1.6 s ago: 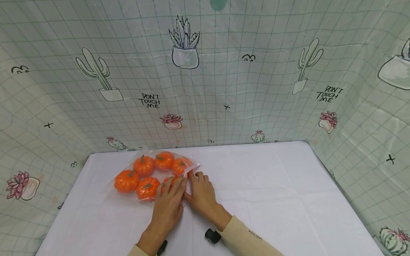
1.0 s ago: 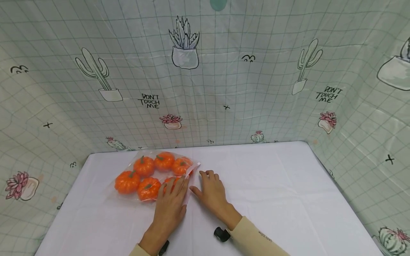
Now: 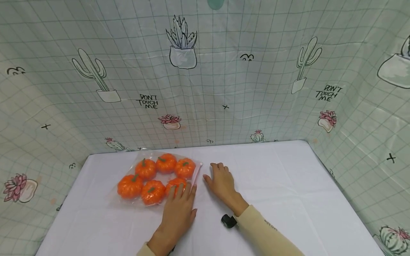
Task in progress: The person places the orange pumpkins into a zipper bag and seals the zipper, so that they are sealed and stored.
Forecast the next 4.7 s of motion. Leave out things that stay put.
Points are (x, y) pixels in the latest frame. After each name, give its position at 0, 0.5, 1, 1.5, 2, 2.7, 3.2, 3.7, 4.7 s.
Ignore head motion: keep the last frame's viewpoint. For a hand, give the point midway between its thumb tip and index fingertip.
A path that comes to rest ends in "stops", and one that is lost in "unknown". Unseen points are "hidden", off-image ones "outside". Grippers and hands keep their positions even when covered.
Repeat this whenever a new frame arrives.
left hand: (197, 197) (194, 168) (195, 156) (198, 158) (201, 159) (200, 161) (199, 161) stops
right hand: (210, 169) (212, 168) (212, 165) (208, 164) (207, 164) (207, 165) (204, 165) (200, 163) (199, 163)

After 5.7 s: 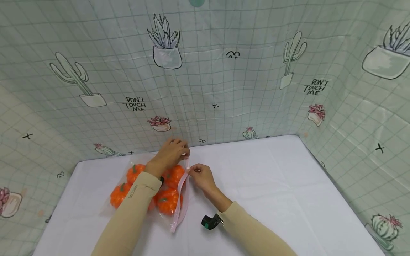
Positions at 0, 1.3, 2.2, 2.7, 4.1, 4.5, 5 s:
left hand: (189, 157) (191, 157) (186, 153) (188, 155) (183, 153) stops
right hand: (190, 171) (191, 173) (191, 189) (192, 189) (192, 196) (194, 198) (193, 194)

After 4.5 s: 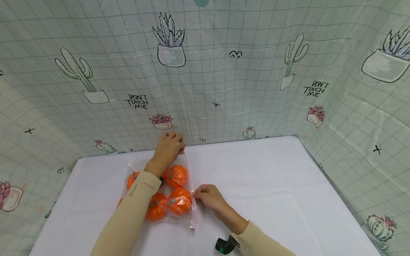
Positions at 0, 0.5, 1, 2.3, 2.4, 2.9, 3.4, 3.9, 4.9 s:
right hand: (194, 196) (193, 192) (197, 195) (198, 199) (196, 200) (191, 203) (188, 206) (195, 206) (193, 194)

